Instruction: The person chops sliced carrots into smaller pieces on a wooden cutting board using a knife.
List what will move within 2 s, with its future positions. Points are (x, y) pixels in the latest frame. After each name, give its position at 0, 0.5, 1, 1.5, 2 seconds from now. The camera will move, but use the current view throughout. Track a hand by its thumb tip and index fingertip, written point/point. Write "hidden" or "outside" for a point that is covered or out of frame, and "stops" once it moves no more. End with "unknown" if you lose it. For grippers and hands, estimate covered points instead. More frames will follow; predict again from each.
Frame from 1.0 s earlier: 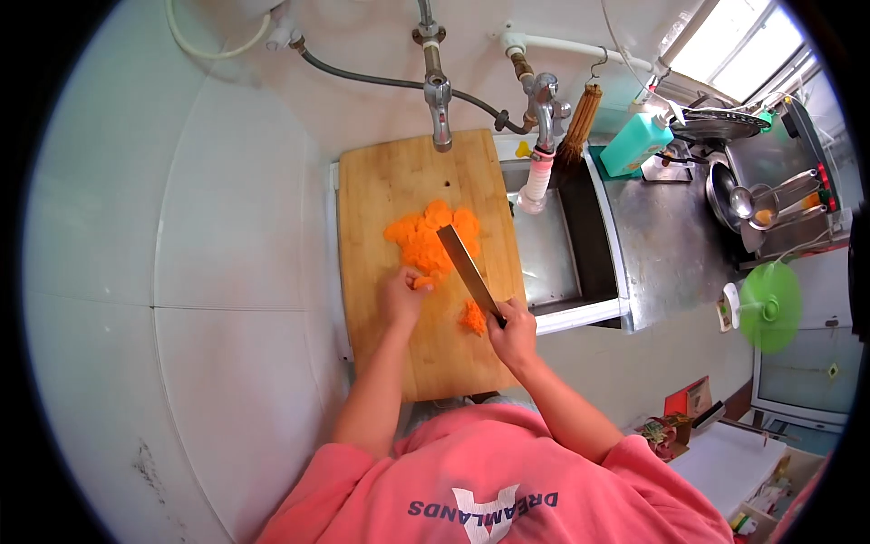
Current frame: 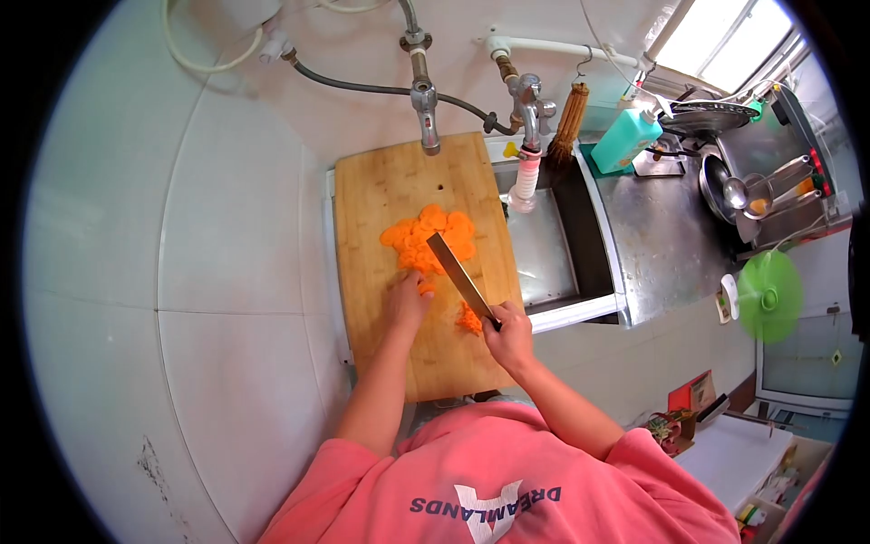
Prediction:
steel cleaver: (461, 279) (465, 284) (447, 301) (431, 312) (426, 314)
small stack of carrot slices: (426, 286) (427, 285) (418, 326) (417, 326) (424, 323)
left hand: (429, 293)/(421, 282) (429, 290)/(426, 279) (423, 334)/(415, 323) (416, 335)/(404, 321) (418, 332)/(414, 316)
right hand: (487, 320)/(486, 314) (489, 325)/(491, 322) (470, 342)/(474, 342) (457, 347)/(461, 347) (452, 349)/(453, 346)

